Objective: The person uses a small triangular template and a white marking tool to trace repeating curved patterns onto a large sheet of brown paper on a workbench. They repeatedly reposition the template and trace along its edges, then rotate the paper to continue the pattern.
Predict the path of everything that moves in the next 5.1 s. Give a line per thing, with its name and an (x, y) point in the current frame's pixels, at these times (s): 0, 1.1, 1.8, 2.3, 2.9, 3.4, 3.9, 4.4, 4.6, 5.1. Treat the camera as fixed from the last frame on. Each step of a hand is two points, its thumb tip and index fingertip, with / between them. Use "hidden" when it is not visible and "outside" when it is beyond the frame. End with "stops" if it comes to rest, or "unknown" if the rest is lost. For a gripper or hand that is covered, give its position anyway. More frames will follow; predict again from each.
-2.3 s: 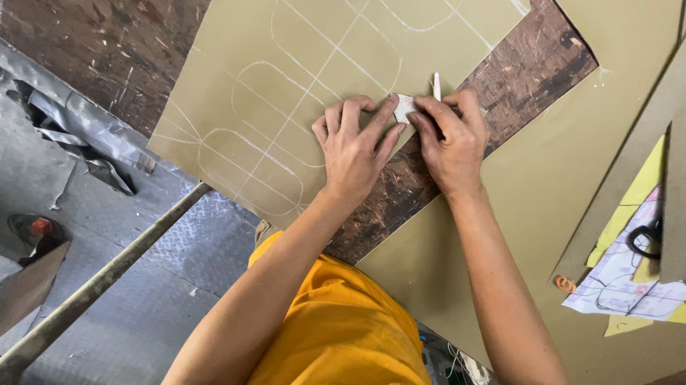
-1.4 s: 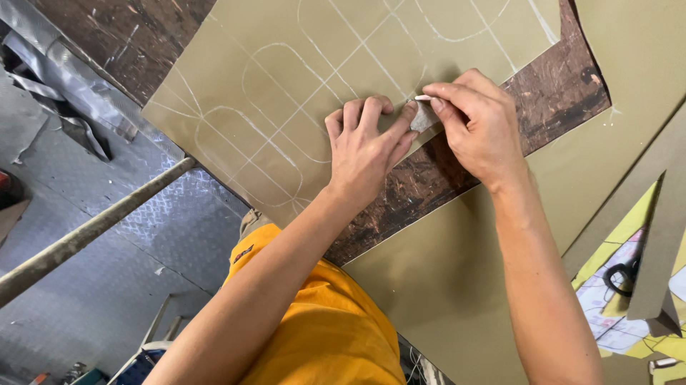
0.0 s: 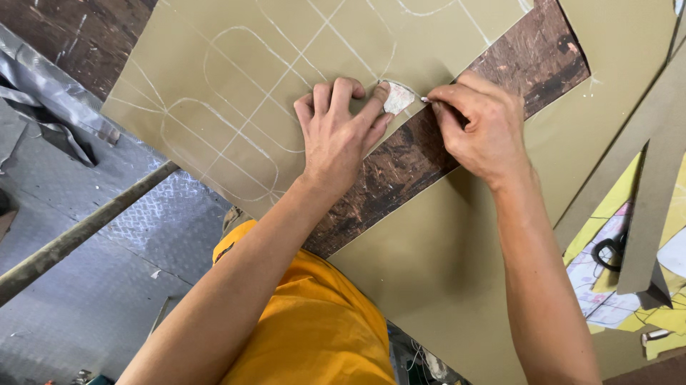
small white triangular template: (398, 98) (394, 103) (392, 98) (399, 99) (405, 100) (400, 99) (395, 103) (302, 97) (257, 94) (118, 85)
white marking stick: (427, 99) (417, 93) (387, 102) (403, 90) (383, 116) (392, 133) (441, 182) (432, 274) (412, 276) (392, 230)
left hand: (388, 122)/(386, 90) (395, 89)/(411, 51) (409, 55)/(500, 15) (415, 50)/(502, 15) (419, 50)/(497, 18) (448, 53)/(490, 30) (390, 82)/(484, 18) (387, 103)/(415, 93) (380, 175)/(398, 166) (106, 69)/(100, 61)
right hand: (438, 103)/(433, 94) (398, 116)/(403, 97) (394, 112)/(394, 94) (387, 98)/(386, 90) (391, 124)/(389, 111) (402, 142)/(399, 132) (464, 181)/(453, 175) (444, 227)/(429, 232) (423, 248)/(410, 241) (390, 227)/(389, 216)

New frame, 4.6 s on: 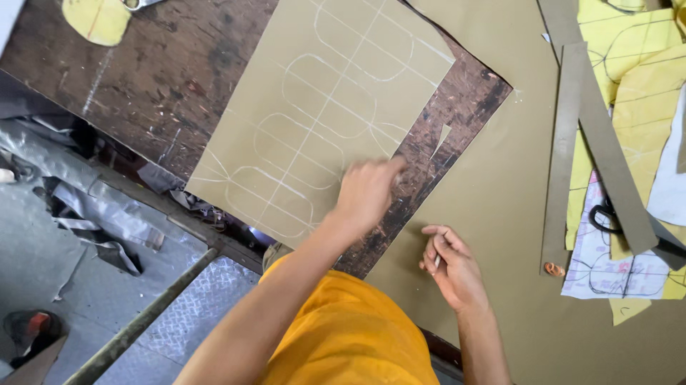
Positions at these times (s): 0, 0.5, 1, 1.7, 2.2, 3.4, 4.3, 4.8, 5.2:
small white triangular template: (295, 146) (213, 154) (222, 105) (225, 106) (231, 106) (233, 112) stops
white marking stick: (437, 260) (411, 227) (300, 174) hidden hidden hidden (253, 131) (253, 123) (240, 121)
left hand: (389, 179)/(400, 170) (207, 145)/(204, 142) (208, 101)/(211, 92) (210, 102)/(219, 82) (217, 113)/(225, 92) (230, 99)/(244, 112) (233, 87)/(251, 112) (236, 91)/(252, 114) (238, 91)/(255, 113)
right hand: (439, 235)/(427, 232) (408, 224)/(406, 217) (292, 174)/(297, 165) (246, 149)/(257, 136) (246, 142)/(257, 128) (237, 136)/(251, 120) (250, 130)/(258, 128) (253, 125)/(258, 124) (238, 126)/(243, 123)

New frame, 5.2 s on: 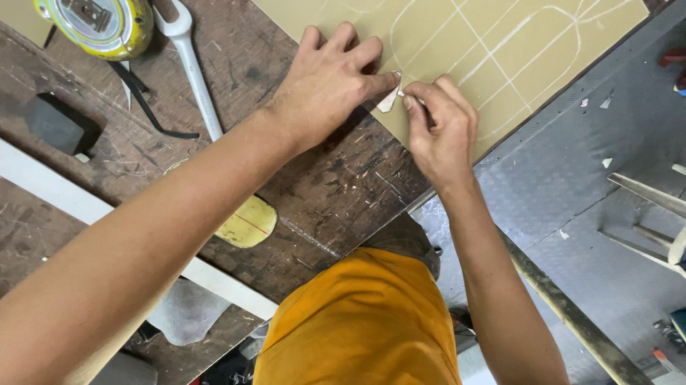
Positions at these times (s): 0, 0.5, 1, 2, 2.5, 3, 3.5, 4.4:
small white triangular template: (388, 98) (389, 100) (389, 101) (390, 85) (388, 85) (379, 90) (380, 97) (381, 101)
white marking stick: (404, 95) (392, 118) (400, 138) (422, 75) (444, 16) (398, 63) (367, 92) (361, 92)
left hand: (360, 90)/(391, 73) (363, 93)/(389, 78) (359, 94)/(392, 76) (391, 125)/(385, 87) (407, 110)/(388, 87) (415, 99)/(389, 90) (422, 95)/(400, 93) (418, 99)/(387, 97)
right hand: (411, 100)/(409, 91) (398, 124)/(396, 116) (399, 139)/(398, 129) (401, 104)/(405, 77) (452, 20)/outside (409, 54)/(394, 56) (369, 82)/(363, 83) (362, 84)/(356, 88)

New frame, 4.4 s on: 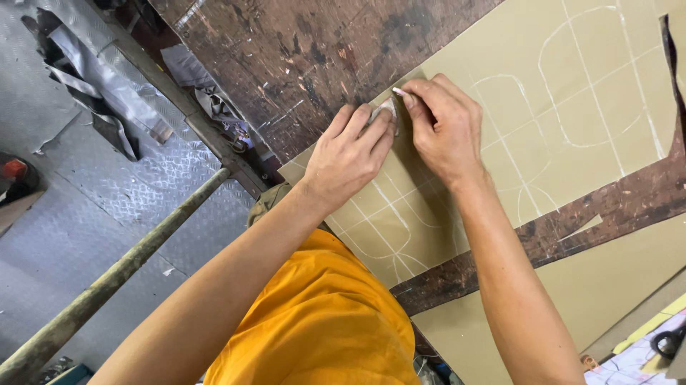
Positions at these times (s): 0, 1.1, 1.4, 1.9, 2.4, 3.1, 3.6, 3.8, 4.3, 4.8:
white marking stick: (401, 93) (404, 127) (404, 135) (425, 130) (407, 139) (403, 141) (404, 142) (402, 139) (394, 97) (515, 105)
right hand: (408, 94)/(407, 89) (416, 123)/(414, 117) (415, 137)/(412, 128) (432, 134)/(430, 126) (412, 147)/(414, 138) (409, 150)/(412, 141) (407, 151)/(410, 141) (406, 147)/(408, 139) (400, 108)/(400, 96) (511, 122)/(517, 93)

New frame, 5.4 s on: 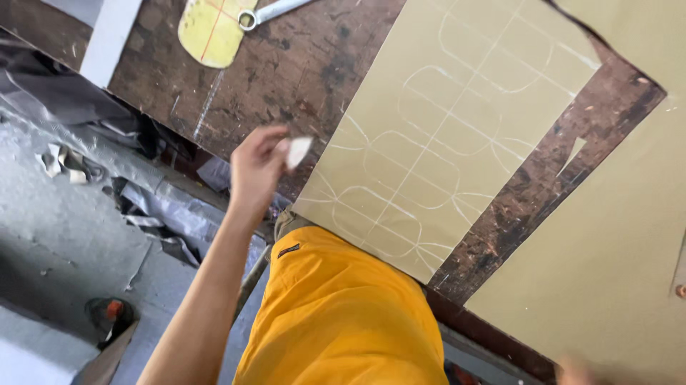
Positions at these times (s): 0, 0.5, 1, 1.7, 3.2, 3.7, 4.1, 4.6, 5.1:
small white triangular template: (298, 151) (279, 188) (320, 143) (357, 131) stops
white marking stick: hidden hidden hidden (391, 170) (350, 158) (350, 157) (368, 157) (371, 142) (366, 144)
left hand: (286, 143)/(286, 130) (266, 171)/(267, 167) (315, 126)/(316, 118) (345, 135)/(358, 119) (351, 118)/(362, 115) (345, 134)/(363, 127) (344, 136)/(363, 131) (343, 125)/(367, 133) (345, 124)/(369, 131)
right hand: (656, 351)/(663, 342) outside outside/(615, 376) (365, 179)/(377, 162) (330, 143)/(357, 140) (332, 142)/(358, 140) (362, 158)/(388, 155) (369, 145)/(375, 144) (363, 148)/(368, 146)

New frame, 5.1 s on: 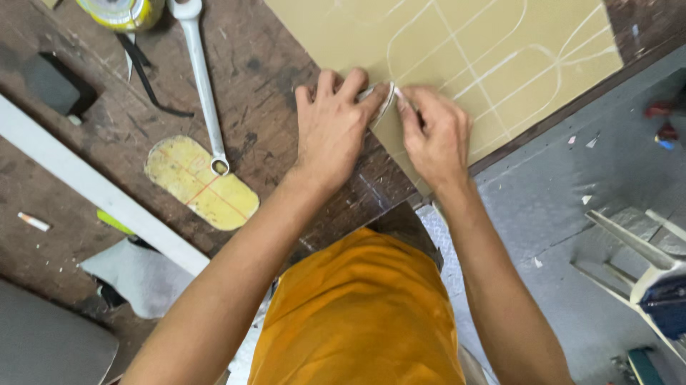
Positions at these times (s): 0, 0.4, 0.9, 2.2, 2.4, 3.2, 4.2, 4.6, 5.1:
small white triangular template: (382, 101) (381, 99) (382, 97) (335, 113) (253, 141) (468, 148) (458, 64) (307, 23) (292, 5)
white marking stick: (399, 93) (384, 123) (367, 147) (453, 224) (487, 234) hidden hidden hidden hidden
left hand: (365, 111)/(385, 82) (365, 113)/(385, 82) (365, 112)/(384, 84) (325, 126)/(323, 92) (245, 148)/(237, 120) (442, 151)/(438, 137) (454, 76)/(436, 55) (299, 37)/(282, 12) (285, 27)/(273, 1)
right hand: (403, 100)/(403, 90) (390, 131)/(390, 127) (374, 156)/(372, 149) (448, 224)/(441, 214) (504, 223)/(494, 227) (482, 138)/(474, 140) (474, 42)/(461, 34) outside (609, 26)/(603, 15)

